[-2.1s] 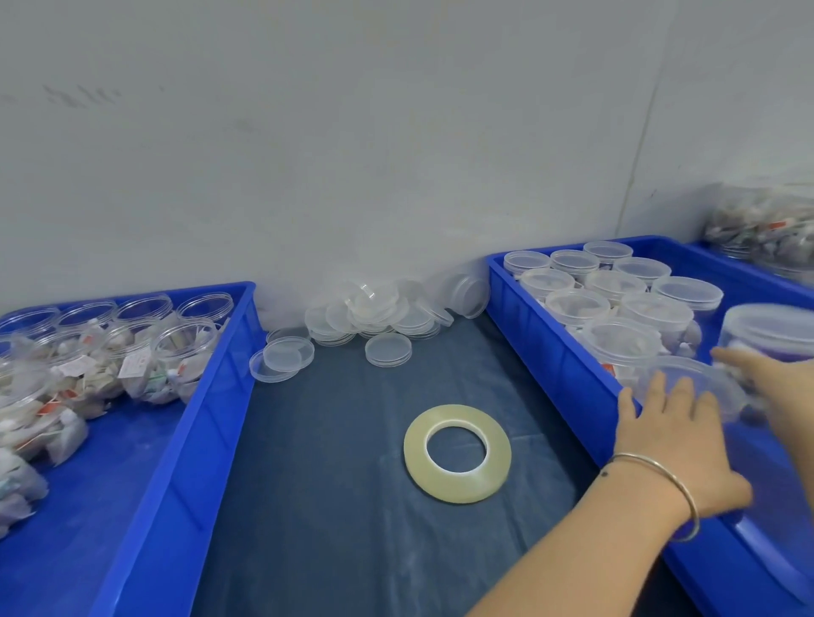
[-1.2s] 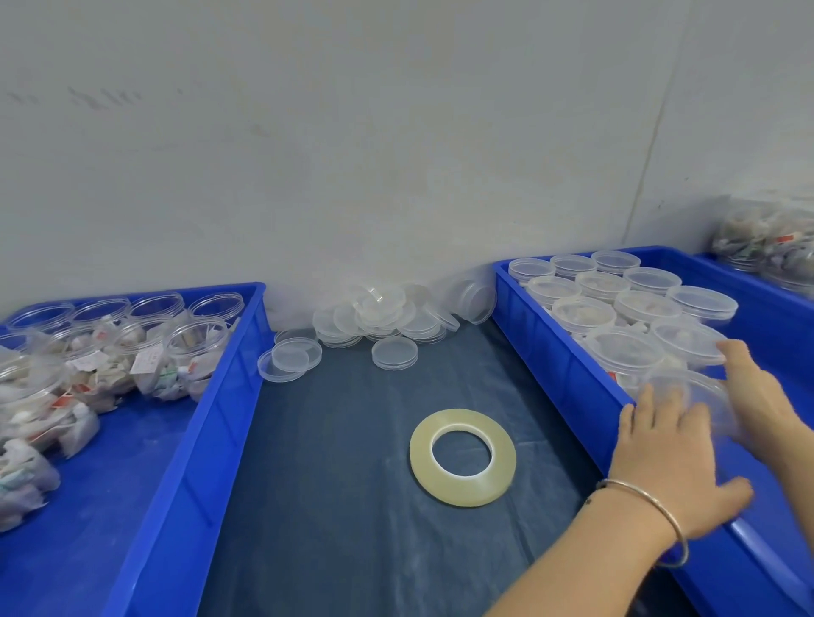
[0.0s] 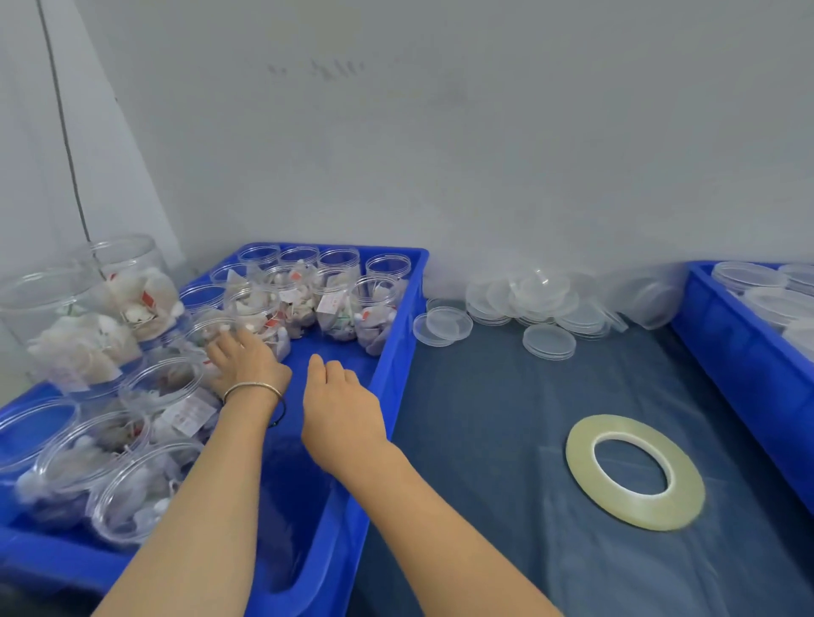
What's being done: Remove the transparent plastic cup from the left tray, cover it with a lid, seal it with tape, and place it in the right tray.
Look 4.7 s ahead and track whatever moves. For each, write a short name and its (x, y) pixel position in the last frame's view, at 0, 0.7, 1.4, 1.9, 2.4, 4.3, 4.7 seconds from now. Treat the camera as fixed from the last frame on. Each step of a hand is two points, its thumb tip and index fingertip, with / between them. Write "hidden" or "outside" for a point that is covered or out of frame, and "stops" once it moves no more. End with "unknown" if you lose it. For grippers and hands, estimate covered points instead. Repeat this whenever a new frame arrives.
clear cup of sachets with red tag: (229, 355) (351, 279) (508, 427) (526, 431) (527, 430) (529, 448) (525, 449)
round translucent plastic lid: (549, 341) (549, 341) (549, 341) (549, 341) hidden (533, 412) (528, 409)
left hand: (275, 367)/(237, 331) (360, 256)/(362, 262) (556, 460)/(504, 386) (560, 468)/(515, 401) (564, 472)/(516, 401) (554, 456)/(540, 404) unknown
right hand: (315, 413)/(320, 343) (332, 363)/(409, 272) (538, 462)/(523, 397) (528, 373)/(544, 334) (538, 359)/(559, 338) (505, 446)/(482, 402) (487, 426)/(473, 371)

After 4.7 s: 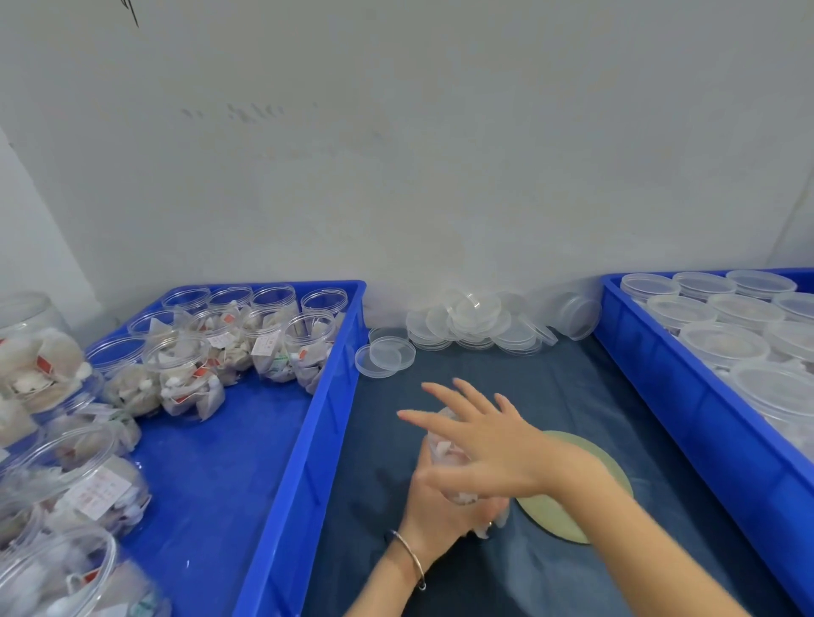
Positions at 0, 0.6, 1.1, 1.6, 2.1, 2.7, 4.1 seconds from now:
clear cup of sachets with red tag: (466, 477) (463, 479) (470, 472) (484, 453) stops
round translucent plastic lid: (458, 439) (459, 446) (467, 437) (480, 419) stops
yellowish roll of clear tape: (571, 485) (571, 485) (571, 485) (578, 489) (566, 520) (566, 523) (566, 534)
right hand: (418, 462)/(405, 406) (422, 459)/(429, 412) (504, 434)/(503, 398) (558, 507)/(575, 516) (558, 537)/(575, 562) (552, 542)/(570, 564) (541, 563)/(564, 577)

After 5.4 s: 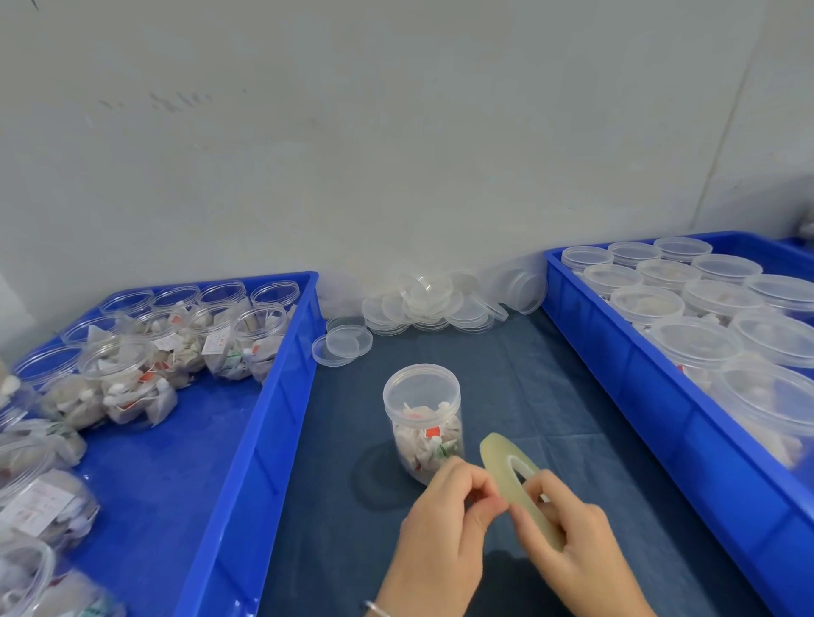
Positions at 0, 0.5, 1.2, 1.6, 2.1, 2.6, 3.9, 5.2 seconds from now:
yellowish roll of clear tape: (523, 487) (520, 491) (521, 497) (521, 503) (565, 468) (535, 390) (518, 382) (525, 387)
left hand: (500, 488)/(499, 507) (499, 500)/(498, 495) (520, 522)/(495, 504) (476, 473)/(469, 486) (511, 498)/(502, 512) (398, 443)/(390, 456) (389, 438)/(387, 450) (459, 448)/(422, 393)
right hand: (503, 519)/(527, 529) (500, 521)/(523, 531) (535, 549)/(518, 530) (503, 537)/(495, 504) (529, 495)/(492, 449) (502, 422)/(484, 365) (482, 402)/(461, 373) (477, 411)/(471, 366)

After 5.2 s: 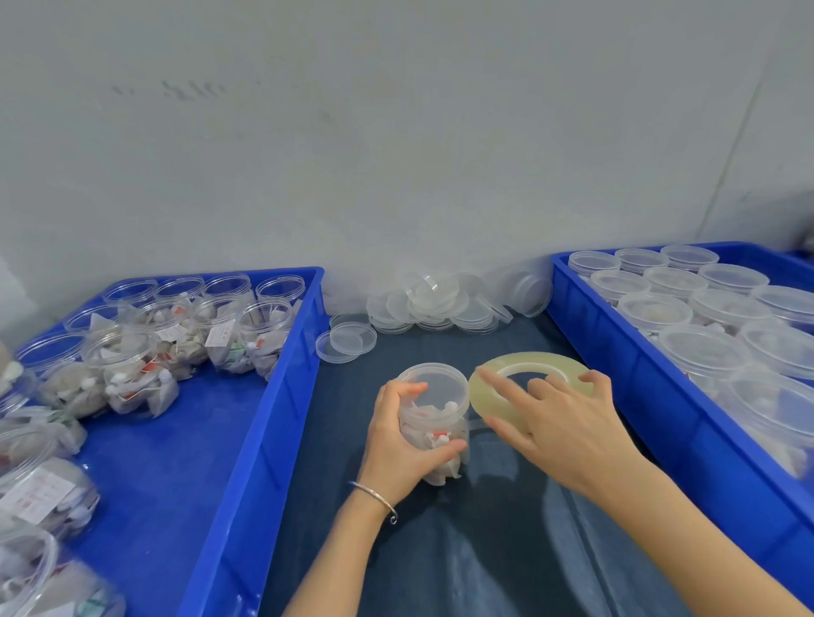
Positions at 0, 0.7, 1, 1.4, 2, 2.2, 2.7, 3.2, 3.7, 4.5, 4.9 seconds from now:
clear cup of sachets with red tag: (435, 424) (437, 422) (436, 421) (436, 423) (431, 424) (430, 422) (446, 442) (440, 450) (435, 440) stops
round translucent plastic lid: (432, 391) (435, 388) (434, 389) (433, 393) (427, 392) (426, 390) (443, 411) (438, 422) (434, 412) (433, 402) (434, 403)
yellowish roll of clear tape: (534, 389) (534, 350) (488, 347) (499, 364) (521, 399) (528, 388) (552, 368) (492, 371) (495, 377) (521, 369) (503, 374)
left hand: (465, 449)/(430, 392) (466, 448)/(432, 392) (460, 451)/(429, 384) (451, 459)/(419, 364) (484, 424)/(412, 378) (471, 426)/(408, 382) (467, 466)/(428, 398) (447, 481)/(435, 393) (423, 454)/(413, 386) (469, 437)/(425, 370) (456, 446)/(434, 366)
right hand: (486, 412)/(480, 367) (504, 369)/(532, 370) (466, 365)/(494, 366) (485, 378)/(509, 392) (503, 428)/(524, 417) (505, 416)/(534, 408) (548, 397)/(570, 397) (474, 390)/(489, 385) (493, 395)/(509, 404) (503, 402)/(532, 401) (482, 412)/(520, 408)

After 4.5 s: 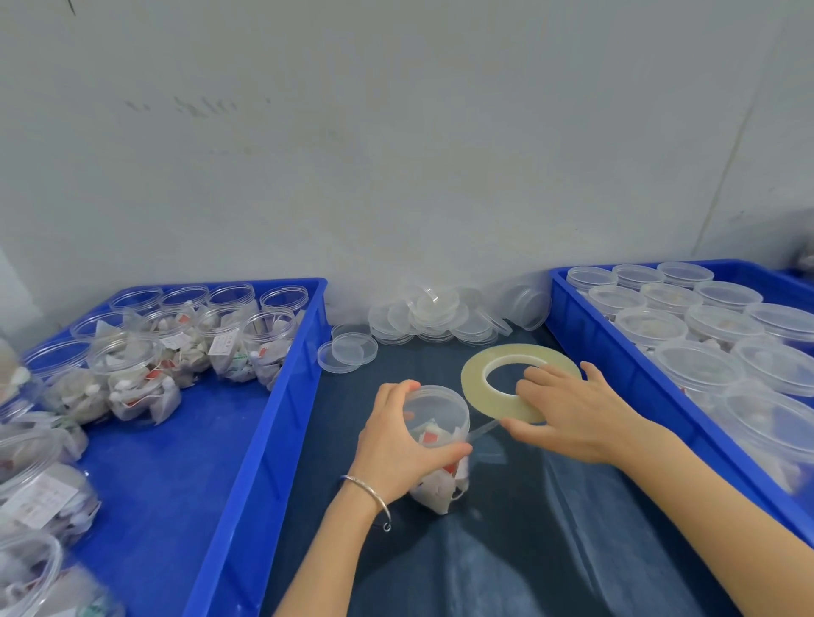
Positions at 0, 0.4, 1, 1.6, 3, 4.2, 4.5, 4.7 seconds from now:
clear cup of sachets with red tag: (436, 449) (436, 450) (441, 449) (432, 449) (416, 397) (799, 333) outside outside
round translucent plastic lid: (434, 413) (435, 415) (445, 415) (428, 413) (415, 366) (798, 321) outside outside
yellowish roll of clear tape: (520, 382) (502, 387) (511, 387) (509, 393) (541, 415) (500, 450) stops
left hand: (469, 448)/(426, 382) (456, 458)/(435, 378) (467, 449)/(463, 383) (469, 421)/(465, 395) (444, 370)/(443, 362) unknown
right hand: (502, 414)/(530, 414) (481, 423)/(519, 420) (484, 406)/(518, 413) (481, 412)/(518, 424) (491, 438)/(517, 463) (777, 364)/outside outside outside

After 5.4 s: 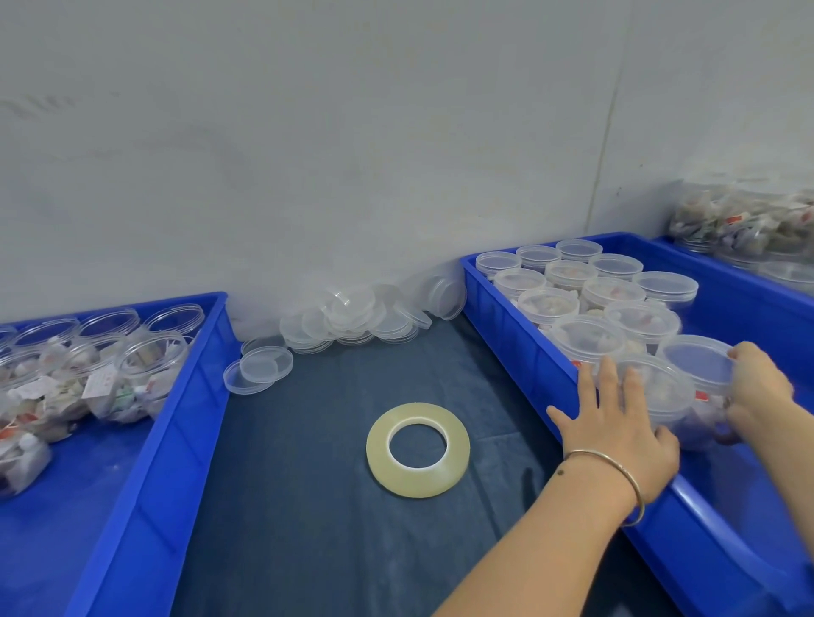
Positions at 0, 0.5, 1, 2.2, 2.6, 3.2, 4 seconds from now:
clear cup of sachets with white label: outside outside outside outside outside (329, 460) (332, 458)
right hand: (732, 353)/(744, 374) (717, 318)/(721, 292) (231, 405)/(207, 384) outside/(17, 499) outside/(64, 374) (331, 518)/(334, 431) (338, 324)/(335, 294)

